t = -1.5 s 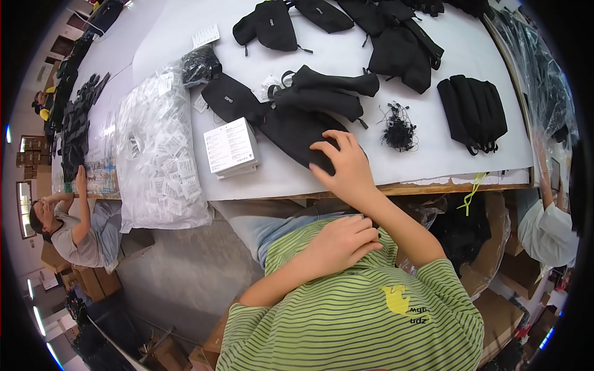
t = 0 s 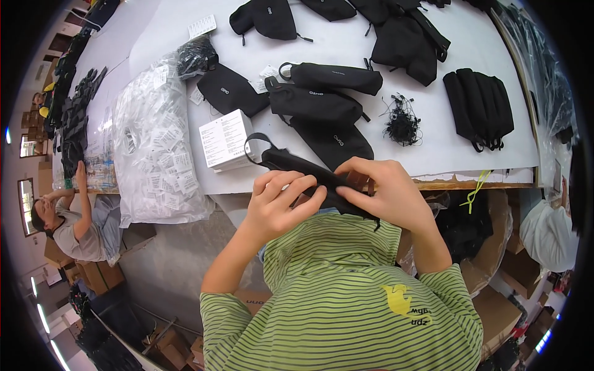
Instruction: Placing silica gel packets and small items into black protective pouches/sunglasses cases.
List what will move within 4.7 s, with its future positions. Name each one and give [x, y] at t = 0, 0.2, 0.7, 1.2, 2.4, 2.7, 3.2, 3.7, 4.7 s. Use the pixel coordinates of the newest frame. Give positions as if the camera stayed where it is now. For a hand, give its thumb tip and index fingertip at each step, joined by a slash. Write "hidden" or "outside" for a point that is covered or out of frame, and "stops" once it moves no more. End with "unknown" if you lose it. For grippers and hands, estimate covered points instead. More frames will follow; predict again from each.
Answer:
black zippered pouch: [311, 176] [313, 163] [311, 178] [334, 217] [331, 199] [326, 174] [301, 172] [290, 160] [312, 105]
black zippered pouch: [336, 144] [336, 144] [336, 144] [336, 144] [336, 144] [336, 144] [336, 144] [352, 142] [406, 160]
left hand: [308, 197]/[318, 189] [320, 196]/[315, 178] [293, 205]/[288, 195] [313, 225]/[311, 211] [317, 215]/[317, 208] [303, 202]/[295, 189] [284, 195]/[276, 169] [276, 183]/[267, 165] [373, 172]/[382, 153]
right hand: [346, 190]/[346, 176] [346, 168]/[350, 158] [325, 214]/[322, 201] [340, 210]/[342, 207] [345, 194]/[345, 191] [352, 211]/[350, 178] [353, 207]/[351, 186] [380, 167]/[379, 163] [459, 188]/[465, 189]

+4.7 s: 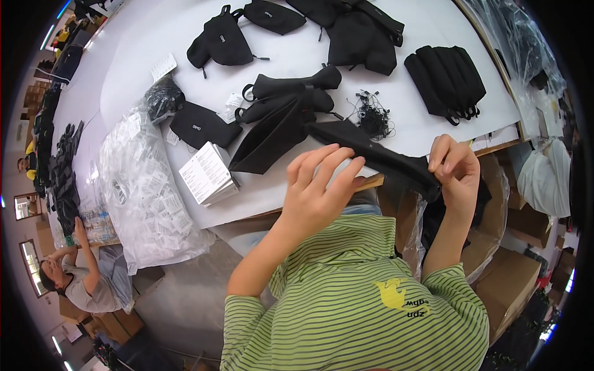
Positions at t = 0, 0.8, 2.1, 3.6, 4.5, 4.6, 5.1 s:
black zippered pouch: [376, 158] [334, 156] [335, 230] [280, 170] [311, 195] [302, 189] [269, 175]
dark gray card: hidden [350, 191] [351, 160] hidden hidden hidden hidden
left hand: [349, 175]/[351, 157] [323, 187]/[316, 179] [323, 245]/[320, 233] [271, 179]/[238, 153] [312, 185]/[311, 168] [299, 177]/[301, 164] [255, 161]/[267, 152]
right hand: [435, 171]/[442, 170] [357, 210]/[365, 146] [352, 148]/[362, 165] [322, 195]/[328, 181] [325, 156]/[329, 148] [323, 171]/[327, 163] [324, 211]/[324, 198]

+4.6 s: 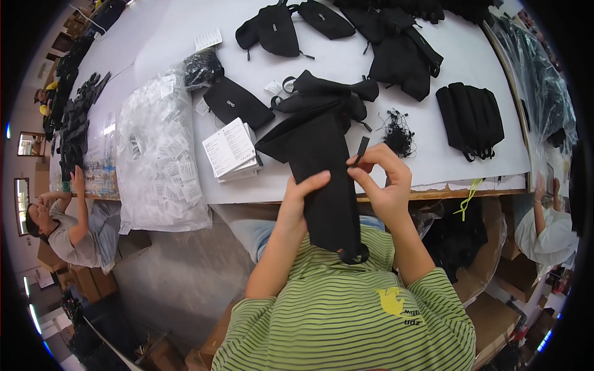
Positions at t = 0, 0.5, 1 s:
black zippered pouch: [326, 184] [297, 163] [317, 162]
left hand: [325, 172]/[328, 161] [286, 148]/[299, 142] [314, 160]/[315, 151]
right hand: [351, 171]/[356, 164] [345, 208]/[347, 195] [342, 219]/[336, 179]

